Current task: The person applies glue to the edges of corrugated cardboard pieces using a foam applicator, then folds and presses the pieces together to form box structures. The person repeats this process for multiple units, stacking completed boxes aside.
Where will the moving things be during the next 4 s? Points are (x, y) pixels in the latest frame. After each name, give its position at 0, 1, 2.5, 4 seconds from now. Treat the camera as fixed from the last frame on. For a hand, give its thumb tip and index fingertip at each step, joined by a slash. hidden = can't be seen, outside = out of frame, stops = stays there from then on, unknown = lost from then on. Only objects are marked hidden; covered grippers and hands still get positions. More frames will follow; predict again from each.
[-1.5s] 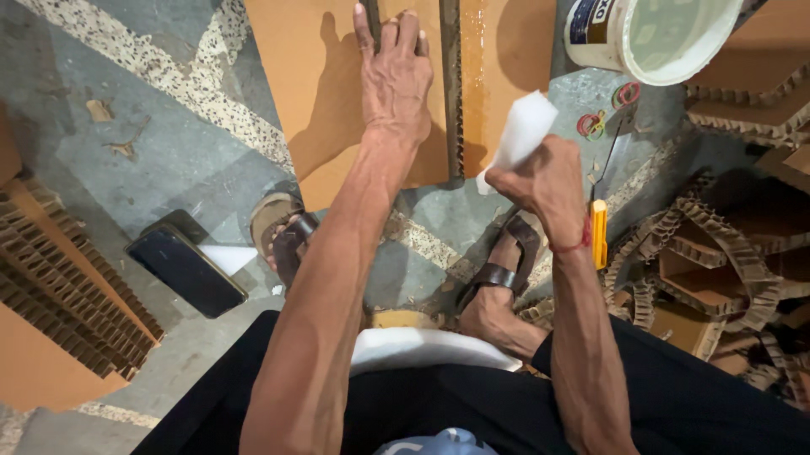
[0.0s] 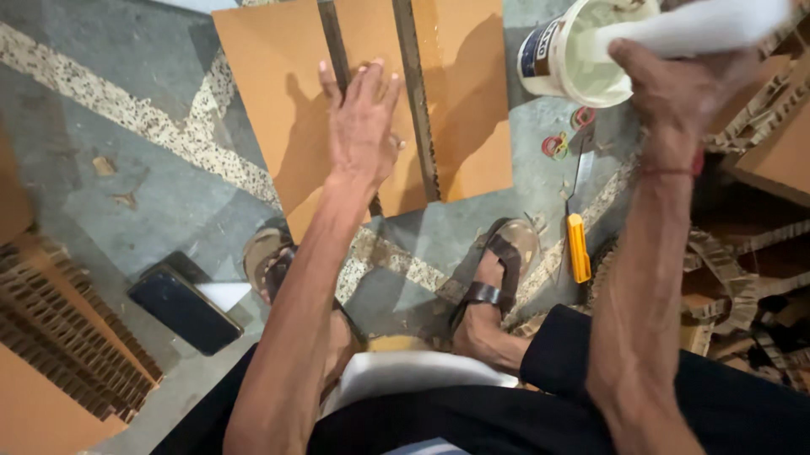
white foam applicator strip: (694, 29) (726, 29) (413, 245) hidden
grooved three-panel honeycomb cardboard: (370, 101) (394, 101) (406, 100) (396, 83)
left hand: (389, 130)/(389, 73) (319, 147)/(292, 131) (336, 172)/(308, 103) (331, 167)/(306, 91)
right hand: (623, 39)/(683, 6) (695, 26)/(688, 26) (389, 232)/(395, 227) (324, 16)/outside

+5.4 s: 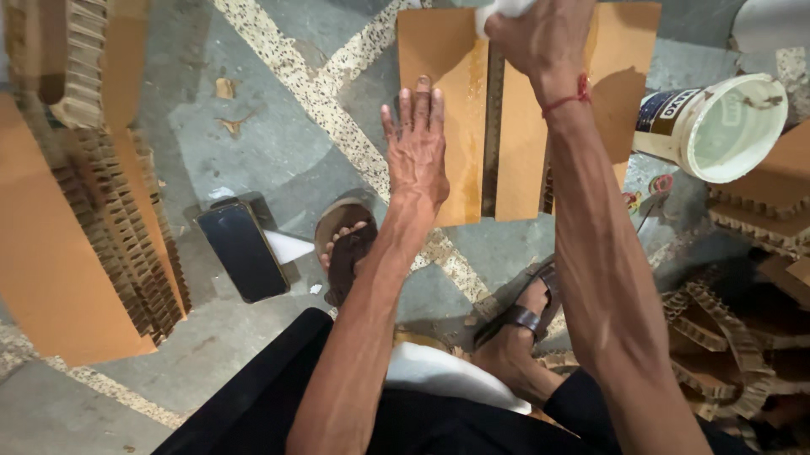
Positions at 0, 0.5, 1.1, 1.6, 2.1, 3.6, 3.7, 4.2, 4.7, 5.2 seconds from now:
white foam applicator strip: (506, 10) (563, 79) (500, 44) (549, 87) (512, 139) outside outside (619, 179) (499, 232) (503, 143)
grooved three-panel honeycomb cardboard: (521, 116) (523, 99) (520, 124) (528, 114) (535, 99) (523, 117) (522, 119) (529, 115) (528, 101) (533, 104)
left hand: (424, 167)/(433, 88) (426, 169)/(434, 86) (426, 171)/(435, 89) (425, 170)/(435, 86) (428, 168)/(436, 87) (443, 183)/(440, 92) (444, 182)/(441, 91) (438, 177)/(437, 91) (426, 164)/(436, 85) (430, 168)/(437, 86)
right hand: (498, 13)/(516, 1) (516, 112)/(527, 102) (488, 62)/(508, 57) (502, 110)/(511, 104) (481, 164)/(501, 156) outside outside/(808, 166) (583, 185)/(593, 178) (480, 212)/(490, 203) (479, 126)/(495, 124)

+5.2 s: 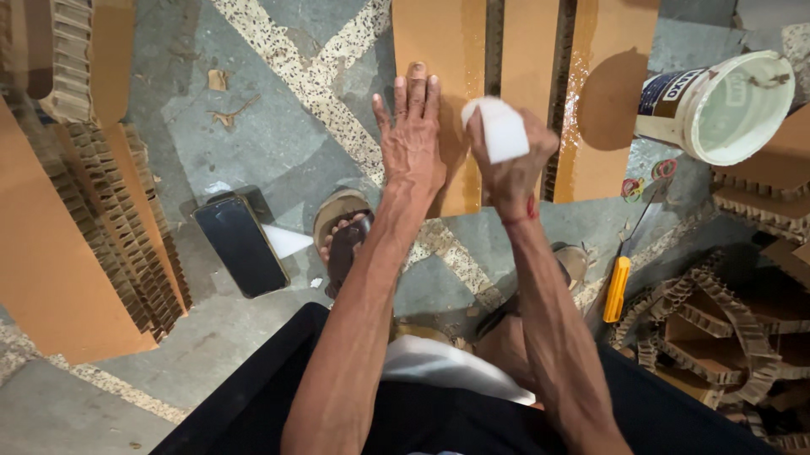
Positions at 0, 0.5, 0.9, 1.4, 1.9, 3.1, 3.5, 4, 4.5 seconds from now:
white foam applicator strip: (497, 129) (502, 90) (533, 179) (520, 123) (547, 148) (508, 229) (504, 149) outside outside
right hand: (473, 111)/(489, 110) (465, 104)/(487, 105) (487, 190)/(506, 177) (485, 131)/(505, 127) (500, 148)/(520, 140) (475, 211)/(484, 204) (478, 125)/(488, 118) outside outside

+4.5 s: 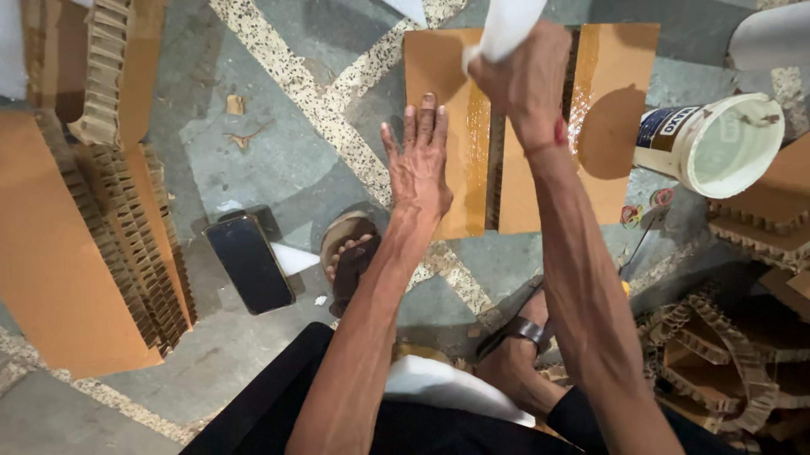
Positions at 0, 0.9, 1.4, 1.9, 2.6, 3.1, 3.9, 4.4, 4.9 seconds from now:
white foam applicator strip: (506, 25) (504, 182) (528, 204) (556, 234) (734, 234) (733, 214) (749, 227) stops
left hand: (429, 182)/(438, 102) (436, 181)/(440, 103) (429, 183)/(437, 101) (428, 178)/(438, 102) (440, 189)/(436, 99) (445, 191)/(443, 100) (437, 185)/(395, 157) (441, 181)/(390, 151) (481, 181)/(453, 117)
right hand: (472, 46)/(498, 44) (471, 188)/(489, 187) (490, 197)/(504, 194) (504, 234)/(520, 226) (755, 246)/(730, 226) (738, 231)/(681, 212) (584, 191)/(622, 197) (547, 191)/(586, 181) (548, 192)/(587, 177)

